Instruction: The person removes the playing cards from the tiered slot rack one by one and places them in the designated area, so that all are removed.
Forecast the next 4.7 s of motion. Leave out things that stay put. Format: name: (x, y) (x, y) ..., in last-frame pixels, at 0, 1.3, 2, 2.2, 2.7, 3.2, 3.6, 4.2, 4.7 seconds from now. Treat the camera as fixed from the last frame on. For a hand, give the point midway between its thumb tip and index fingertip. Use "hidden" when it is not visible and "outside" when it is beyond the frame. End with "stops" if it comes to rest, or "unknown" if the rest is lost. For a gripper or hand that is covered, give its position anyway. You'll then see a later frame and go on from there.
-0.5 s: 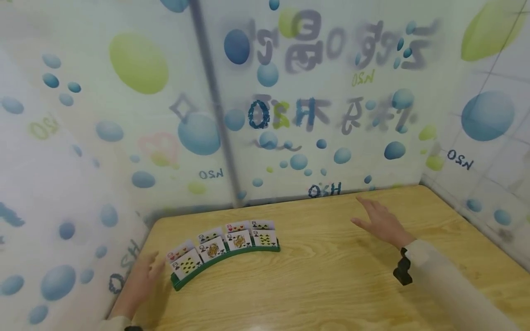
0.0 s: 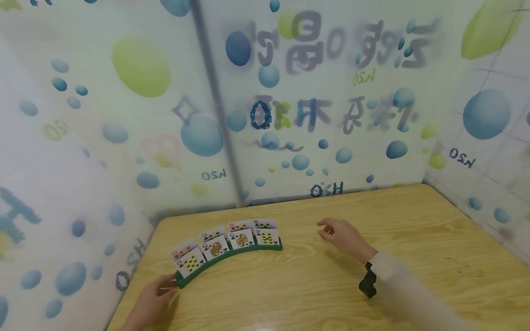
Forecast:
black ten playing card: (267, 237) (267, 237) (268, 237) (270, 236) (281, 233) (301, 224) (311, 222) (314, 227) (315, 228)
right hand: (314, 229) (276, 240) (274, 241) (276, 240) (286, 235) (307, 226) (316, 223) (318, 227) (318, 227)

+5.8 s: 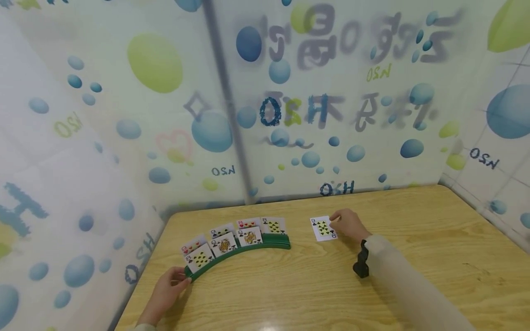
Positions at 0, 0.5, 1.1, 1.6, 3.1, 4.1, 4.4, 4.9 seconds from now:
black ten playing card: (273, 226) (273, 226) (273, 226) (274, 226) (292, 218) (315, 214) (326, 211) (348, 217)
right hand: (326, 224) (303, 229) (280, 236) (280, 236) (299, 225) (321, 222) (333, 220) (354, 226)

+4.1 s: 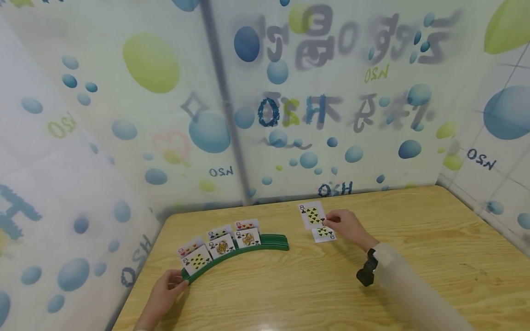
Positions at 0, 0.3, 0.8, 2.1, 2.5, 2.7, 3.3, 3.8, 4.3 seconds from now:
black ten playing card: (313, 215) (324, 212) (346, 218) (346, 226) stops
right hand: (320, 223) (331, 221) (353, 227) (354, 229) (355, 223) (343, 222) (302, 226) (275, 229) (261, 232)

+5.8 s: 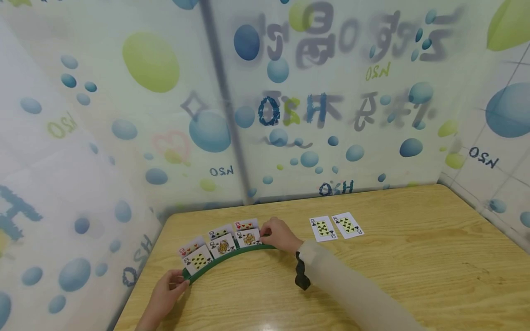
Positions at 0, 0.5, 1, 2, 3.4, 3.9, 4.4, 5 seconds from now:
black queen playing card: (249, 238) (252, 236) (259, 233) (316, 210) (373, 218) stops
right hand: (256, 240) (258, 237) (265, 231) (323, 211) (379, 216) (381, 221) (381, 221) (355, 212)

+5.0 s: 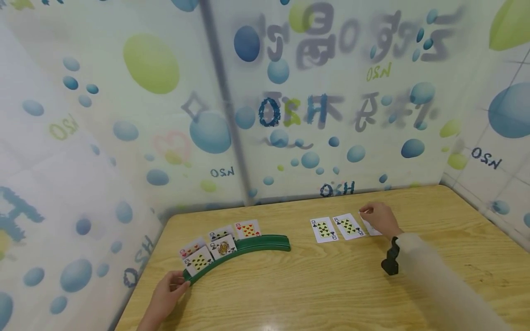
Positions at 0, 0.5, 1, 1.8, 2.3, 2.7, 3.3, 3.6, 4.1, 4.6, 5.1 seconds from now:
ten of hearts playing card: (248, 229) (248, 229) (248, 229) (248, 229) (248, 229) (249, 229) (256, 225) (264, 221) (290, 214) (328, 204) (368, 202)
right hand: (356, 214) (319, 219) (282, 227) (258, 233) (255, 237) (255, 235) (262, 231) (270, 227) (296, 220) (333, 212) (375, 211)

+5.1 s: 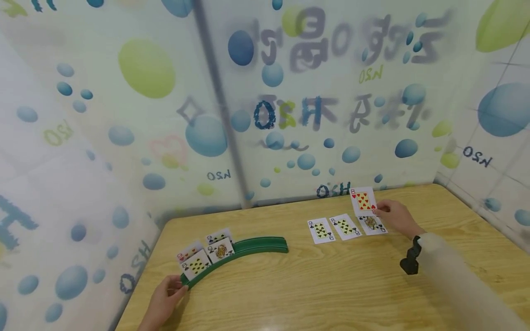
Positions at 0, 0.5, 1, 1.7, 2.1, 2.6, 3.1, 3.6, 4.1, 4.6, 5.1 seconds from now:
ten of hearts playing card: (364, 201) (389, 204) (400, 214) (396, 218) stops
right hand: (370, 210) (399, 212) (412, 220) (410, 225) (410, 225) (403, 219) (360, 213) (312, 220) (275, 229) (250, 238) (236, 245)

